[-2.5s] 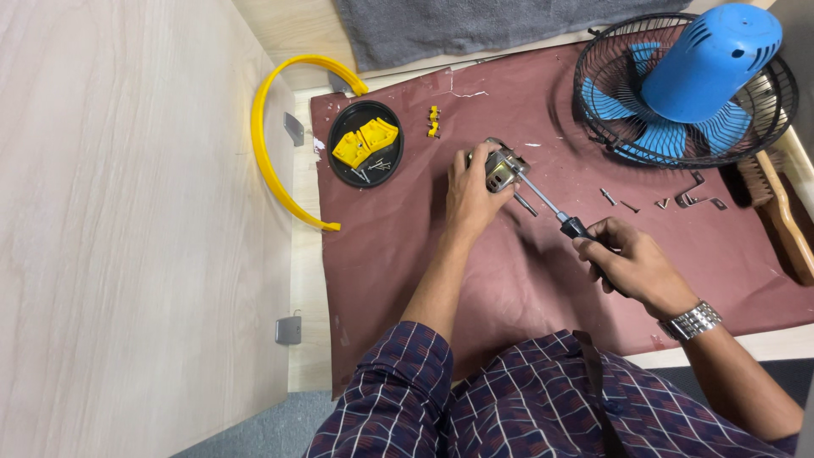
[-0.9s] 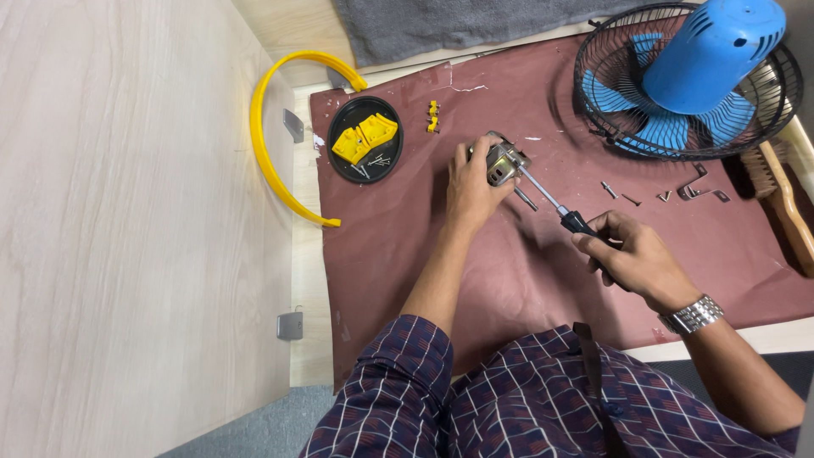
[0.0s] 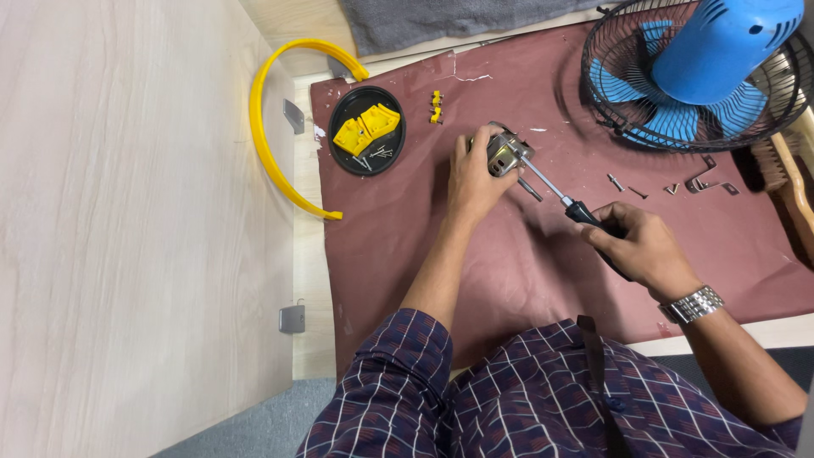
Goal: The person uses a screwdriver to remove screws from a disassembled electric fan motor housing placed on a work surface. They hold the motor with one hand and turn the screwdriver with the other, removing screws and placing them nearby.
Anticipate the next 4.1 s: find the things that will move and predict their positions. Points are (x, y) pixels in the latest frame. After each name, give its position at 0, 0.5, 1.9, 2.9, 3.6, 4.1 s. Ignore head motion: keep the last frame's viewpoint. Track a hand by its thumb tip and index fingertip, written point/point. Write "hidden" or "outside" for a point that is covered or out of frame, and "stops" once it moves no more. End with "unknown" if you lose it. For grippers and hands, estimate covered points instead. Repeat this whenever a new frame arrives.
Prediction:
black-handled screwdriver: (577, 214) (583, 216) (586, 214) (597, 208) (585, 207) (574, 224)
metal fan motor: (502, 151) (502, 152) (517, 159) (509, 147) stops
left hand: (519, 172)/(499, 131) (518, 173)/(499, 132) (514, 148)/(518, 149) (549, 146)/(548, 149) (545, 147)/(542, 152) (553, 166)/(566, 161)
right hand: (582, 232)/(595, 235) (587, 234)/(599, 234) (590, 232)/(599, 236) (596, 227)/(614, 217) (577, 221)/(599, 203) (596, 190)/(602, 184)

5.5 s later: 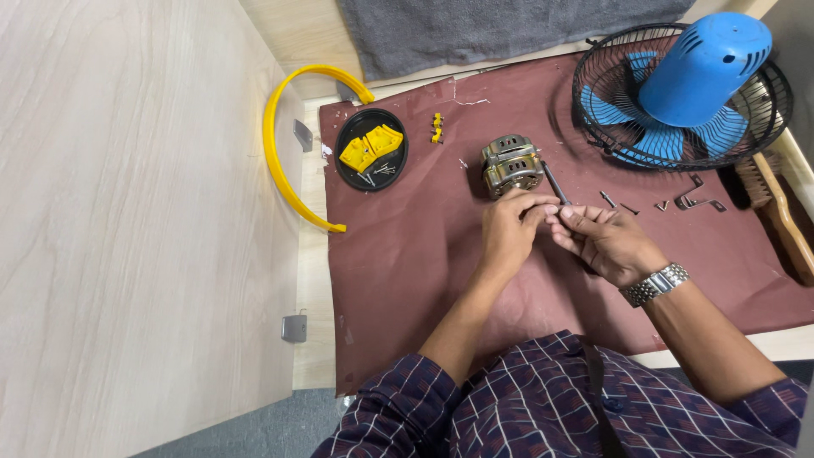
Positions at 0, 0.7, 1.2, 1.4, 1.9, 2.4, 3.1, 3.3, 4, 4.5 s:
right hand: (574, 213)/(558, 213) (567, 207)/(559, 208) (571, 203)/(562, 207) (570, 202)/(562, 206) (574, 197)/(567, 204) (575, 191)/(570, 205) (573, 193)/(568, 218) (574, 192)/(568, 216) (567, 208)/(567, 208) (573, 193)/(571, 224)

